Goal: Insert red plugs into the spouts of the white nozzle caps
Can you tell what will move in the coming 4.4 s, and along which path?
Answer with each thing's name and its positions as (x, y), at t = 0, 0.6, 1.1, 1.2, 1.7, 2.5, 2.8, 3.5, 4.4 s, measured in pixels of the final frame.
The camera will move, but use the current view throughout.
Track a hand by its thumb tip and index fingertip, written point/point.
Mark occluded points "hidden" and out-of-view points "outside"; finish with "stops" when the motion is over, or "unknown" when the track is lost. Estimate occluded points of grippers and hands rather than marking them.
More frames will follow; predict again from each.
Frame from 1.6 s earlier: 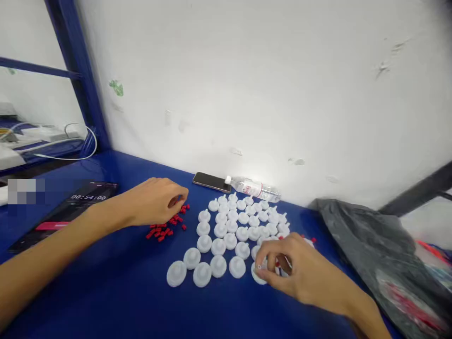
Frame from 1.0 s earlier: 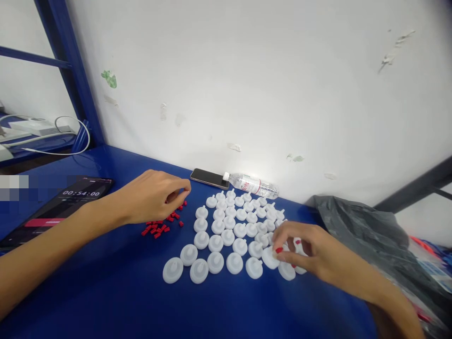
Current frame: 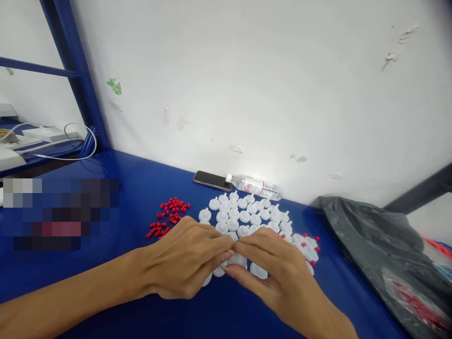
white nozzle cap: (237, 261) (268, 217) (281, 237) (276, 258) (275, 272) stops
white nozzle cap: (292, 273) (292, 273) (292, 273) (292, 273) (293, 272) (256, 265) (244, 281) (275, 215) (302, 269)
small red plug: hidden hidden hidden hidden (299, 268) (245, 264) hidden hidden hidden
left hand: (226, 256)/(213, 268) (173, 201)/(170, 205) unknown
right hand: (228, 269)/(226, 257) (272, 227)/(271, 221) (276, 239)/(278, 238) (275, 249)/(281, 253) (294, 268)/(291, 262) (235, 282)/(244, 231) (214, 325)/(224, 246) (282, 217)/(287, 221) (295, 260)/(301, 269)

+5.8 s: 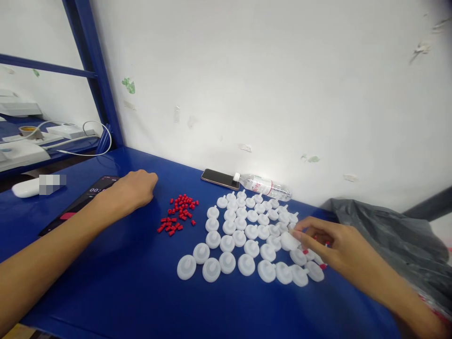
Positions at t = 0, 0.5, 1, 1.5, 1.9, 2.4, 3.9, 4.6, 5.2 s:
white nozzle cap: (290, 240) (289, 234) (265, 237) (246, 253) (282, 218) (269, 222) hidden hidden hidden
white nozzle cap: hidden hidden hidden hidden hidden hidden hidden (321, 252) (299, 231)
small red plug: (299, 231) (279, 230) (257, 228) hidden hidden hidden hidden hidden hidden
small red plug: hidden hidden hidden hidden hidden hidden hidden (314, 246) (303, 223)
right hand: (294, 232)/(295, 237) (294, 228)/(295, 231) (260, 244)/(259, 227) (238, 264)/(240, 247) (279, 222)/(281, 215) (270, 227)/(268, 219) (311, 208)/(306, 211) (315, 254)/(314, 247) (300, 232)/(294, 224)

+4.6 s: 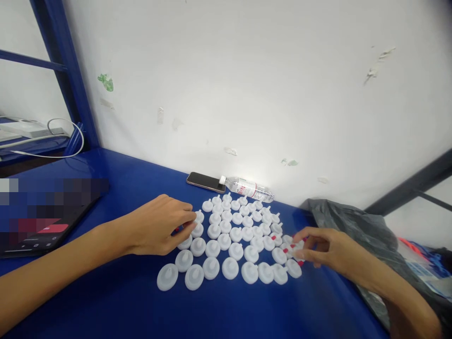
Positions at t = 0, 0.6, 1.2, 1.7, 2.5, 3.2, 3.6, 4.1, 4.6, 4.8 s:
white nozzle cap: (298, 250) (277, 233) (227, 265) (252, 232) (272, 220) (310, 273) (290, 272) stops
white nozzle cap: hidden hidden hidden hidden hidden hidden (292, 250) (271, 233) (227, 276) (228, 275)
small red plug: (292, 245) (282, 225) hidden hidden hidden hidden hidden hidden hidden hidden
small red plug: hidden hidden hidden hidden hidden hidden (283, 246) (275, 227) hidden hidden
left hand: (193, 224)/(179, 235) (197, 220)/(196, 226) (216, 269)/(208, 273) (211, 219)/(189, 245) (166, 205)/(168, 210) (173, 200)/(176, 207) (176, 201)/(176, 208) (196, 220)/(203, 220) (219, 274)/(212, 269) (218, 270)/(210, 280)
right hand: (293, 253)/(293, 247) (279, 233)/(274, 226) (219, 285)/(221, 234) (254, 237)/(250, 221) (281, 221)/(281, 221) (306, 264)/(308, 272) (289, 251)/(289, 254) (272, 234)/(270, 236) (216, 310)/(217, 276) (217, 302)/(219, 270)

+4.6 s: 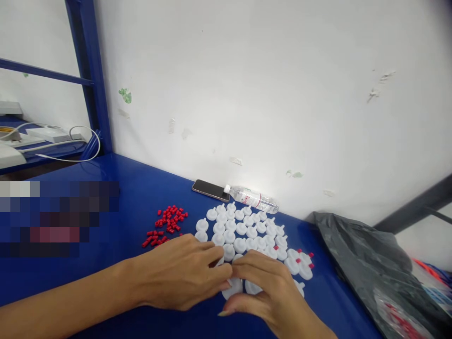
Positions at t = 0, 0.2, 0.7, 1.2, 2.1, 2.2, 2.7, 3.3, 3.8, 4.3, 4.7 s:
white nozzle cap: (232, 287) (234, 286) (280, 235) (287, 266) (279, 274) stops
white nozzle cap: hidden hidden hidden hidden (275, 239) (268, 242) (235, 278) (292, 226) (278, 248) hidden hidden
white nozzle cap: hidden hidden hidden hidden hidden hidden hidden hidden hidden (292, 265) (294, 238)
small red plug: hidden hidden hidden hidden (281, 234) (263, 238) hidden hidden hidden hidden hidden
small red plug: hidden hidden hidden hidden hidden hidden hidden hidden hidden (297, 260) (304, 235)
left hand: (224, 285)/(217, 279) (223, 281)/(215, 291) (187, 187)/(170, 199) (182, 200)/(179, 201) (192, 196)/(192, 198) (201, 206)/(202, 205) (223, 276)/(219, 275) (183, 183)/(180, 191) (180, 199)/(183, 199) (181, 202)/(182, 203) (183, 199)/(179, 208)
right hand: (221, 323)/(222, 287) (223, 314)/(224, 280) (278, 240)/(279, 234) (284, 260)/(285, 264) (279, 239)/(278, 241) (264, 246)/(262, 240) (221, 296)/(229, 247) (288, 227)/(288, 223) (279, 243)/(277, 247) (295, 250)/(296, 251) (295, 236)/(296, 240)

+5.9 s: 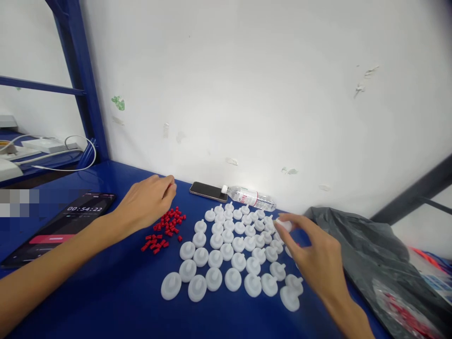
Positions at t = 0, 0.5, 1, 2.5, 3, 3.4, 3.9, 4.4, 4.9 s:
white nozzle cap: (283, 225) (289, 230) (288, 244) hidden hidden hidden hidden hidden hidden
white nozzle cap: hidden hidden hidden (231, 280) (246, 246) (286, 222) (304, 252) hidden hidden
left hand: (175, 186)/(168, 197) (169, 201)/(174, 199) (167, 204)/(172, 207) (228, 288)/(222, 277) (202, 220)/(190, 242) (175, 189)/(179, 193) (178, 198)/(180, 199) (178, 202)/(179, 205) (178, 205)/(179, 209)
right hand: (281, 224)/(281, 221) (287, 225)/(288, 223) (286, 237)/(288, 241) (221, 311)/(226, 247) (250, 251)/(246, 235) (285, 225)/(284, 218) (298, 237)/(302, 243) (301, 245)/(307, 256) (302, 249)/(303, 251)

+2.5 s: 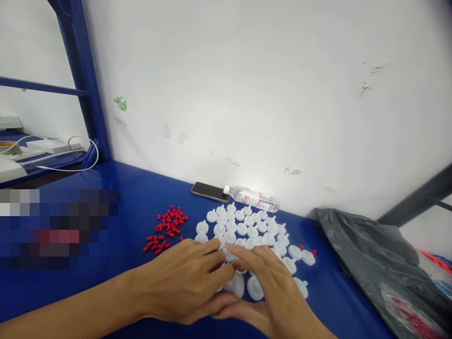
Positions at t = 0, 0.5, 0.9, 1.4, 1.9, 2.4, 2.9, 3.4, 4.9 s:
white nozzle cap: (234, 284) (249, 249) (291, 224) (309, 255) hidden hidden hidden hidden hidden
white nozzle cap: hidden hidden hidden hidden (310, 257) (306, 255) (310, 230) (243, 273) (310, 255)
small red plug: hidden hidden hidden hidden hidden hidden (312, 223) (233, 262) hidden
left hand: (231, 292)/(224, 280) (205, 222)/(193, 244) (177, 190)/(181, 193) (180, 198)/(182, 199) (180, 203)/(181, 206) (180, 206)/(181, 210) (184, 204)/(183, 210) (222, 260)/(225, 250) (190, 213)/(191, 215)
right hand: (224, 316)/(229, 250) (254, 253)/(249, 237) (290, 227)/(288, 220) (303, 240)/(307, 245) (306, 248)/(312, 259) (306, 252)/(308, 253) (306, 224)/(309, 226) (230, 287)/(243, 237) (315, 244)/(312, 250)

